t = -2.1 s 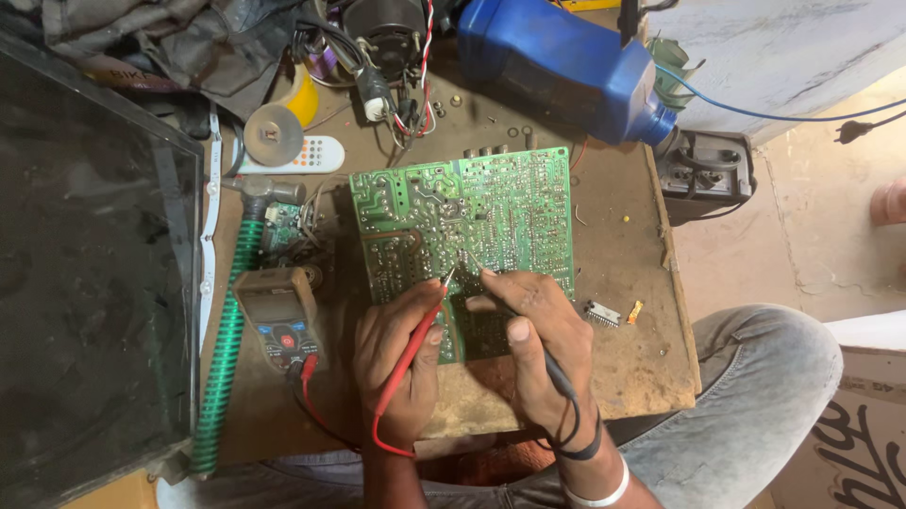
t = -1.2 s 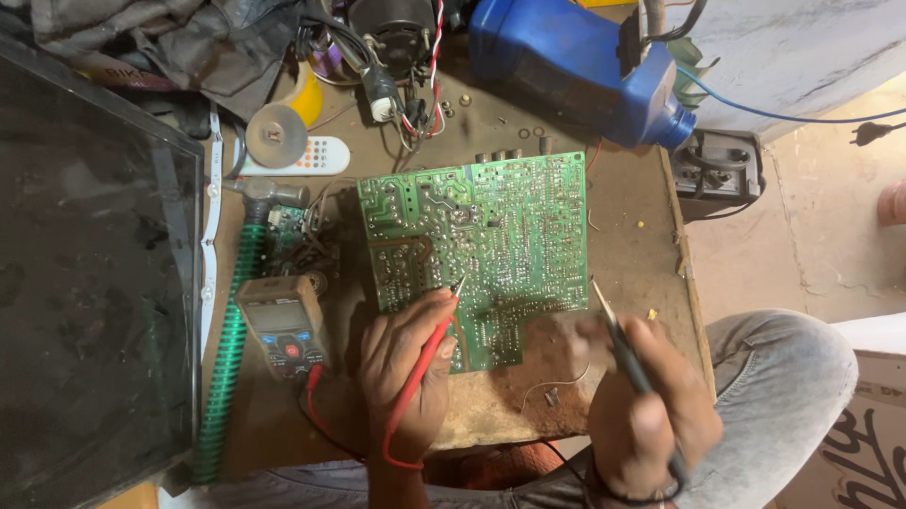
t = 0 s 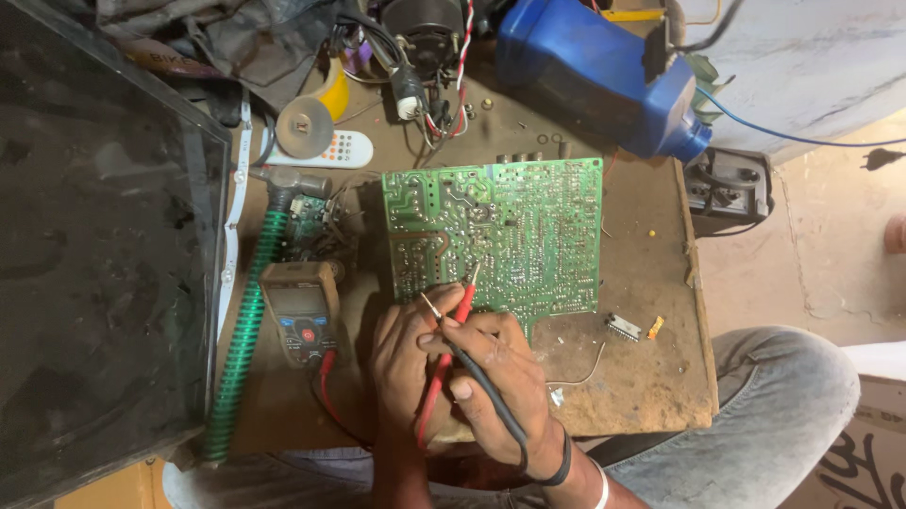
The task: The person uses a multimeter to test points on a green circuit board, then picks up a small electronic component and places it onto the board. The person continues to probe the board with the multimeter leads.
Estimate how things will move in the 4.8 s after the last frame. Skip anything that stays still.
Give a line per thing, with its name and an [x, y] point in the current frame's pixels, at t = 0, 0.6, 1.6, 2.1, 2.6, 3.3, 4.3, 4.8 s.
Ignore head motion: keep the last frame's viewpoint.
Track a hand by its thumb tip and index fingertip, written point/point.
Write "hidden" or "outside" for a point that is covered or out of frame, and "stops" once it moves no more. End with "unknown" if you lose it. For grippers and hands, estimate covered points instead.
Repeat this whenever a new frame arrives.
red multimeter probe: [446, 353] [445, 336] [443, 336] [442, 338] [440, 340] [439, 342] [449, 306] [448, 307]
black multimeter probe: [478, 376] [578, 343] [525, 363] [564, 373] [702, 464] hidden [461, 455] [463, 451]
left hand: [464, 336]/[453, 286] [458, 335]/[451, 288] [459, 337]/[476, 309] [458, 340]/[475, 307] [456, 335]/[473, 304] [456, 335]/[474, 306] [453, 336]/[464, 307] [453, 334]/[461, 305]
right hand: [460, 388]/[454, 330] [559, 354]/[565, 283] [493, 353]/[491, 282] [549, 381]/[534, 294] [660, 456]/[633, 368] [580, 478]/[536, 405] [426, 462]/[388, 421] [437, 463]/[397, 423]

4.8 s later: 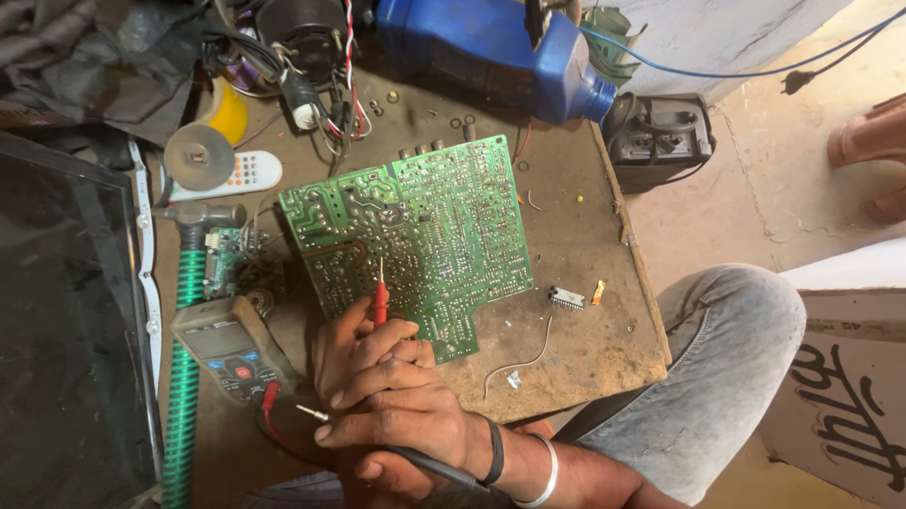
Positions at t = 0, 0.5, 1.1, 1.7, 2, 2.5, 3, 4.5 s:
red multimeter probe: [379, 311] [379, 302] [383, 321] [382, 309] [380, 349] [375, 384] [371, 337] [382, 363]
black multimeter probe: [403, 454] [403, 456] [320, 445] [326, 421] [430, 347] [412, 389] hidden [447, 428]
left hand: [389, 338]/[393, 306] [388, 348]/[390, 317] [399, 359]/[408, 331] [404, 330]/[403, 314] [404, 359]/[393, 325] [423, 382]/[400, 337] [372, 375]/[388, 352] [434, 350]/[405, 335]
right hand: [375, 473]/[334, 441] [365, 450]/[332, 429] [341, 402]/[322, 372] [355, 413]/[335, 381] [436, 328]/[441, 258] [402, 361]/[380, 291] [598, 280]/[580, 246] [599, 307]/[591, 288]

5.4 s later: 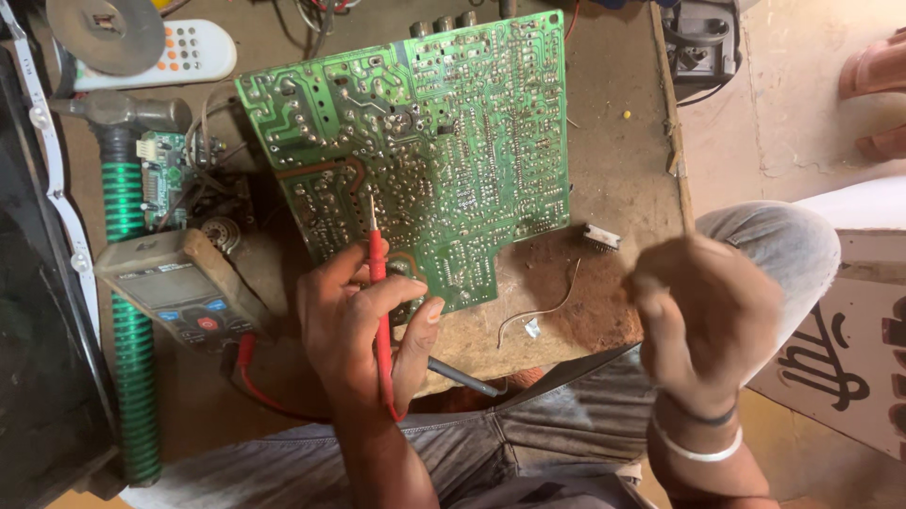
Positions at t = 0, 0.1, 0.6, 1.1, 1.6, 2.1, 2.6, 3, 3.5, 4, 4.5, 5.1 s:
red multimeter probe: [381, 311] [379, 308] [379, 319] [384, 326] [386, 331] [381, 323] [388, 324] [383, 325] [378, 322] stops
left hand: [445, 302]/[412, 280] [442, 299]/[410, 279] [437, 310]/[410, 288] [409, 306]/[412, 284] [430, 316]/[419, 295] [435, 322]/[410, 294] [448, 313]/[417, 296] [436, 304]/[412, 288] [434, 305]/[408, 287] [419, 308]/[402, 290] [416, 308]/[403, 292] [426, 305]/[408, 289]
right hand: [658, 288]/[686, 246] [635, 344]/[649, 315] [444, 465]/[439, 429] [435, 322]/[435, 283] [445, 296]/[453, 264] [437, 300]/[448, 273] [445, 295]/[455, 275] [443, 306]/[453, 285] [447, 303]/[456, 274] [444, 297]/[456, 267] [444, 300]/[456, 256] [443, 298]/[460, 241]

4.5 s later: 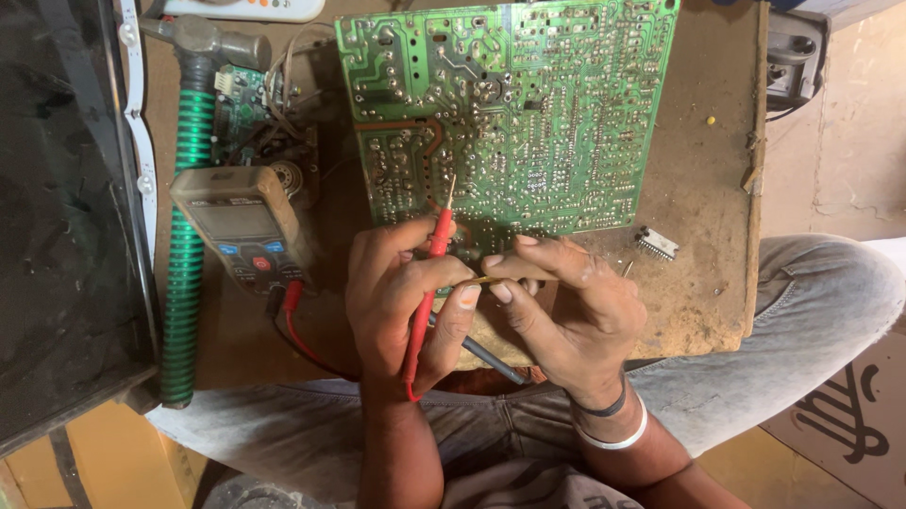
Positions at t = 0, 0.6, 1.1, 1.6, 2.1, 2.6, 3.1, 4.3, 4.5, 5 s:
red multimeter probe: [428, 290] [431, 291] [429, 287] [425, 287] [420, 289] [414, 290] [403, 291] [415, 294] stops
small orange-yellow electronic component: [481, 280] [491, 277] [487, 276] [485, 277] [479, 281] [477, 287] [468, 288] stops
left hand: [476, 282]/[464, 264] [484, 282]/[471, 262] [478, 281]/[473, 259] [472, 280]/[469, 257] [466, 286]/[463, 258] [463, 298]/[456, 271] [452, 300]/[441, 281] [463, 294]/[460, 266] [466, 299]/[458, 266] [463, 305]/[455, 272]
right hand: [499, 280]/[525, 237] [499, 278]/[532, 223] [503, 264]/[536, 234] [518, 267]/[552, 247] [507, 264]/[541, 248] [501, 269]/[531, 252] [486, 272]/[514, 252] [469, 296]/[503, 251] stops

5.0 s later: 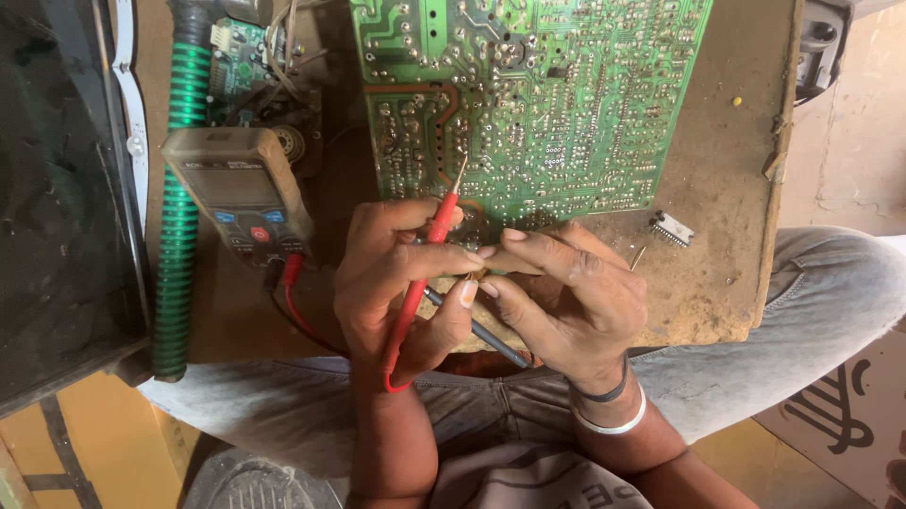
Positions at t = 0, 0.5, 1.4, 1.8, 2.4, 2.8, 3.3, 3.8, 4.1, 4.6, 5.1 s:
red multimeter probe: [419, 279] [422, 278] [437, 279] [439, 277] [439, 276] [436, 279] [432, 290] [449, 365] [456, 398] [456, 332] [446, 273]
small orange-yellow electronic component: [477, 276] [477, 277] [493, 275] [495, 271] [499, 272] hidden hidden hidden hidden hidden hidden
left hand: [472, 287]/[465, 252] [478, 278]/[472, 257] [486, 286]/[483, 262] [492, 278]/[485, 255] [496, 269]/[479, 254] [490, 274]/[473, 258] [481, 280]/[462, 266] [477, 342]/[484, 312] [521, 375]/[499, 364] [534, 317]/[500, 292] [501, 256]/[497, 222]
right hand: [483, 275]/[516, 229] [483, 272]/[513, 229] [499, 271]/[520, 231] [502, 266]/[524, 214] [497, 267]/[516, 219] [482, 284]/[498, 239] [476, 307]/[475, 272] [510, 397]/[502, 359] [525, 397]/[592, 331] [541, 292]/[599, 221] [516, 272]/[557, 219]

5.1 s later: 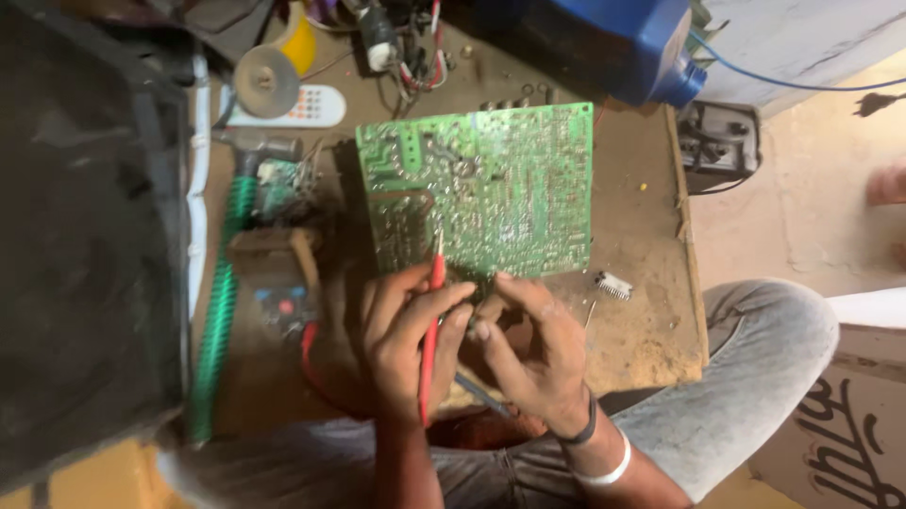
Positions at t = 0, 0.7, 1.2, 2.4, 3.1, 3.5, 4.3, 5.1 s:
red multimeter probe: [430, 328] [434, 325] [439, 332] [342, 268] [405, 328] [420, 345] [400, 331] [378, 323]
small orange-yellow electronic component: hidden hidden [473, 316] hidden hidden [462, 334] [456, 326] [443, 313]
left hand: [471, 311]/[464, 285] [478, 314]/[467, 288] [490, 327]/[467, 292] [376, 292]/[384, 281] [423, 322]/[422, 305] [458, 321]/[449, 302] [446, 313]/[401, 273] [461, 319]/[360, 262]
right hand: [487, 324]/[506, 278] [474, 331]/[491, 284] [472, 335]/[484, 288] [480, 345]/[480, 328] [481, 345]/[485, 322] [461, 345]/[469, 315] [464, 336]/[470, 300] [461, 338]/[467, 295]

